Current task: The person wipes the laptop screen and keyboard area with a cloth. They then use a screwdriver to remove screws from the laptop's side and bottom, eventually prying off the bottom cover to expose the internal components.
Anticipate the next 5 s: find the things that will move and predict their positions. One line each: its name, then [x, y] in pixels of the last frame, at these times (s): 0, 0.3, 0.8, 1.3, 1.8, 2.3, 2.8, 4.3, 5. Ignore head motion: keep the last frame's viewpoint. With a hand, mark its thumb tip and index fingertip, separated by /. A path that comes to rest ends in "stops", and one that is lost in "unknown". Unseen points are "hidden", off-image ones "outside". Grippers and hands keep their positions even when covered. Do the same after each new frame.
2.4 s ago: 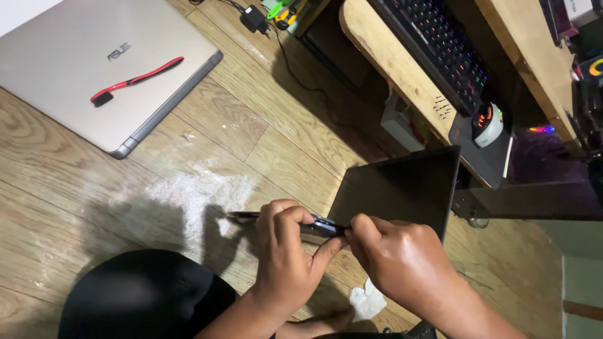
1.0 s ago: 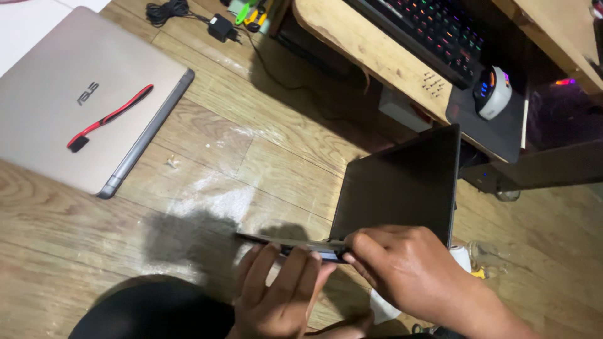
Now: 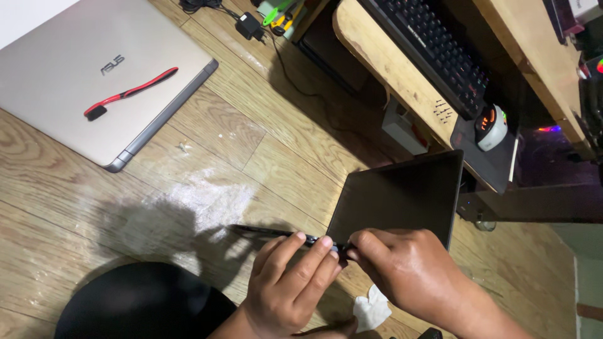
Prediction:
dark gray ASUS laptop: [339, 237] [336, 235] [333, 228] [347, 242] [353, 245] [351, 247] [354, 243] [368, 246] [366, 246]
left hand: [340, 270]/[333, 254] [339, 270]/[331, 257] [331, 269]/[336, 242] [354, 316]/[335, 251] [357, 313]/[340, 250] [357, 320]/[340, 251] [355, 310]/[338, 251] [372, 310]/[378, 264] [373, 309]/[379, 263]
right hand: [356, 261]/[362, 249] [355, 253]/[360, 240] [358, 260]/[367, 247] [395, 249]/[397, 245] [369, 261]/[379, 251] [377, 268]/[389, 257] [393, 271]/[395, 261] [394, 269]/[409, 265] [405, 275]/[417, 267]

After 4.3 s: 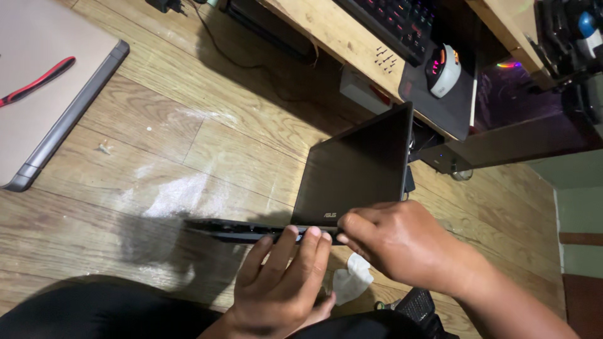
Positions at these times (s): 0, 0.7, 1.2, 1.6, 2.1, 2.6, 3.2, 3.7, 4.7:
dark gray ASUS laptop: [316, 223] [316, 222] [319, 225] [320, 225] [323, 224] [328, 225] [336, 220] [330, 220] [324, 201]
small black pry pick: hidden hidden hidden hidden hidden [419, 237] [390, 235] [386, 236] hidden
left hand: [332, 287]/[326, 240] [332, 286]/[327, 239] [334, 293]/[323, 239] [334, 292]/[323, 238] [334, 290]/[325, 239] [341, 289]/[321, 237] [364, 277]/[348, 235] [356, 279]/[354, 233] [345, 334]/[359, 280]
right hand: [345, 242]/[360, 234] [361, 244]/[372, 233] [363, 246]/[368, 236] [367, 242]/[381, 235] [380, 241]/[381, 230] [410, 238]/[413, 237] [390, 243]/[400, 240] [387, 245]/[400, 243] [324, 219]/[324, 216]

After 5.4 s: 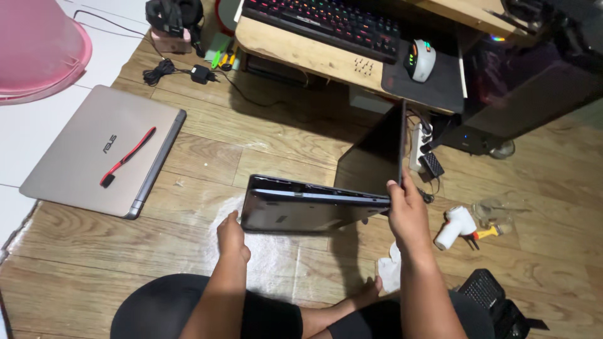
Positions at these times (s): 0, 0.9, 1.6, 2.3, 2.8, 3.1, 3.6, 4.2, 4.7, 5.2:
dark gray ASUS laptop: [351, 193] [343, 221] [309, 199] [305, 209] [311, 204] stops
left hand: [236, 212]/[236, 212] [233, 223]/[239, 216] [240, 220]/[235, 211] [251, 228]/[242, 205] [254, 222]/[239, 215] [253, 228]/[247, 211] [249, 233]/[247, 209] [248, 233]/[248, 211] [249, 232]/[249, 213] [251, 230]/[255, 216]
right hand: [392, 182]/[398, 164] [410, 224]/[406, 211] [355, 195]/[353, 190] [351, 202]/[349, 214] [392, 230]/[390, 207] [380, 227]/[379, 220] [380, 219]/[380, 216] stops

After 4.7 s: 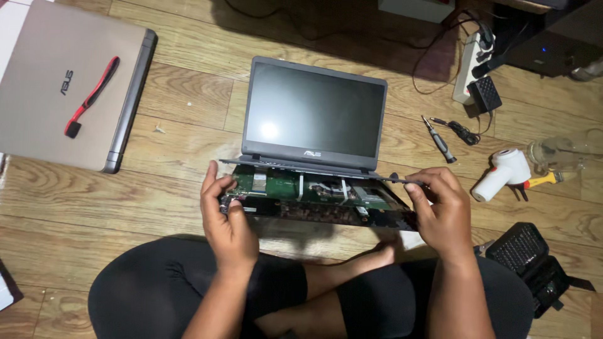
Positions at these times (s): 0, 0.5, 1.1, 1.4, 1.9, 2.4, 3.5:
dark gray ASUS laptop: [311, 163] [311, 164] [316, 160] [320, 155] [326, 154] stops
left hand: [232, 202]/[230, 180] [236, 200]/[238, 184] [251, 177]/[239, 186] [248, 186]/[250, 187] [252, 191]/[258, 188] [257, 189]/[255, 184] [248, 186]/[249, 187]
right hand: [407, 185]/[411, 178] [410, 183]/[414, 177] [407, 183]/[410, 176] [406, 187]/[410, 180] [399, 197]/[404, 186] [396, 195]/[401, 188] [392, 193]/[399, 185]

